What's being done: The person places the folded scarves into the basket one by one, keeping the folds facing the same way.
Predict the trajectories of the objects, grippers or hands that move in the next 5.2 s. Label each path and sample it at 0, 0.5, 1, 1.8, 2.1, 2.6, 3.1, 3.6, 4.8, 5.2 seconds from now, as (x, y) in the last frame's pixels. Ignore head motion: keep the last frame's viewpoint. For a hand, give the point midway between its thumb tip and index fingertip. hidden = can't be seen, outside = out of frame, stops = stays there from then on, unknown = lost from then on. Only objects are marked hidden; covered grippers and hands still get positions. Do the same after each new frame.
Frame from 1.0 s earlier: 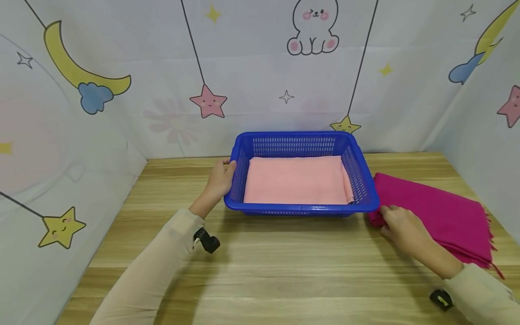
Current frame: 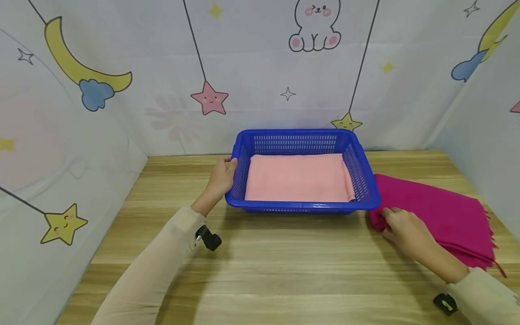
folded magenta scarf: (434, 218) (434, 220) (434, 223) (434, 228) (434, 229) (433, 233) (433, 236) (433, 240) (430, 246) (430, 248)
right hand: (381, 225) (382, 228) (384, 232) (386, 239) (387, 242) (388, 247) (388, 253) (389, 258) (390, 266) (390, 269)

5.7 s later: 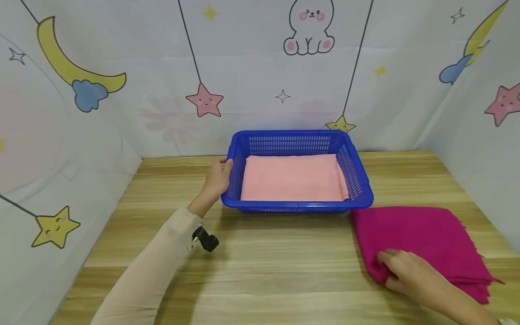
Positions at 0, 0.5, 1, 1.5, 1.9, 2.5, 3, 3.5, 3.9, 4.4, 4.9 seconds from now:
folded magenta scarf: (418, 250) (417, 251) (415, 254) (412, 255) (411, 256) (408, 258) (406, 258) (402, 260) (398, 261) (394, 262) (391, 262)
right hand: (381, 270) (379, 271) (374, 273) (371, 274) (371, 275) (366, 277) (364, 279) (360, 281) (355, 282) (350, 283) (345, 284)

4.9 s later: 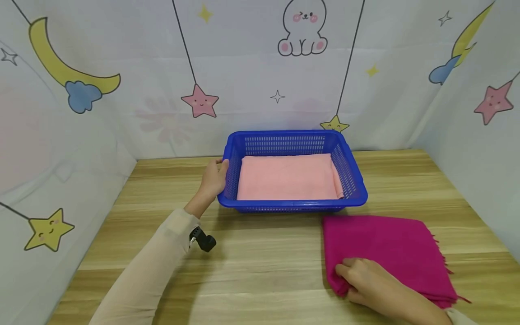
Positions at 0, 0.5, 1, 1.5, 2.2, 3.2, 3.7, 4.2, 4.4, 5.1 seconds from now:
folded magenta scarf: (385, 258) (381, 260) (378, 261) (375, 262) (369, 264) (360, 265) (356, 266) (352, 267) (351, 266) (342, 270)
right hand: (341, 281) (335, 282) (331, 282) (326, 284) (319, 287) (310, 291) (306, 291) (302, 289) (302, 289) (294, 293)

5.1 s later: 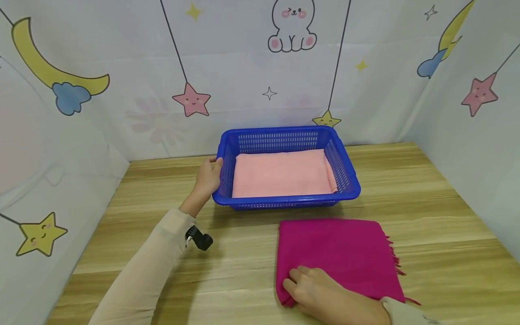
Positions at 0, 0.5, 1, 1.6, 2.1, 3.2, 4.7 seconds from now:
folded magenta scarf: (337, 263) (331, 264) (325, 266) (320, 268) (316, 270) (309, 273) (305, 275)
right hand: (291, 287) (284, 293) (274, 302) (265, 312) (265, 312) (255, 318) (252, 321)

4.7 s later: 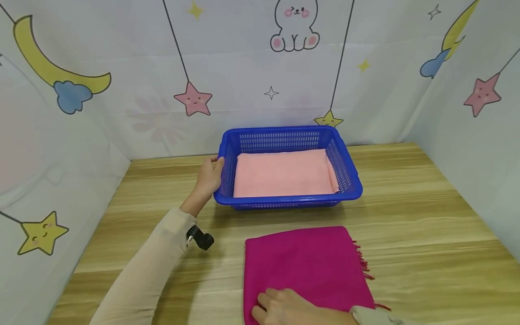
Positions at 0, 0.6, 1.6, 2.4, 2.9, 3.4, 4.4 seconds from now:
left hand: (216, 158) (217, 159) (211, 162) (204, 177) (202, 190) (200, 202) (222, 231)
right hand: (254, 321) (258, 318) (269, 309) (297, 273) (315, 255) (329, 242) (343, 247)

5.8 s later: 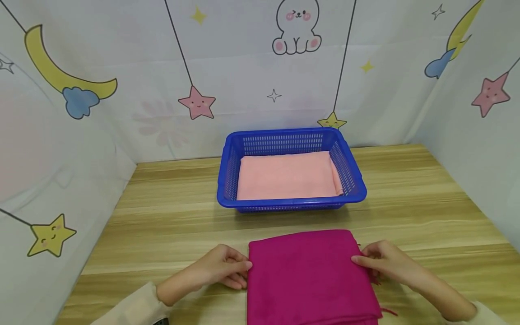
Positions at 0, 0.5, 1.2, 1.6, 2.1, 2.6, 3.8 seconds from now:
left hand: (248, 266) (249, 270) (251, 273) (255, 273) stops

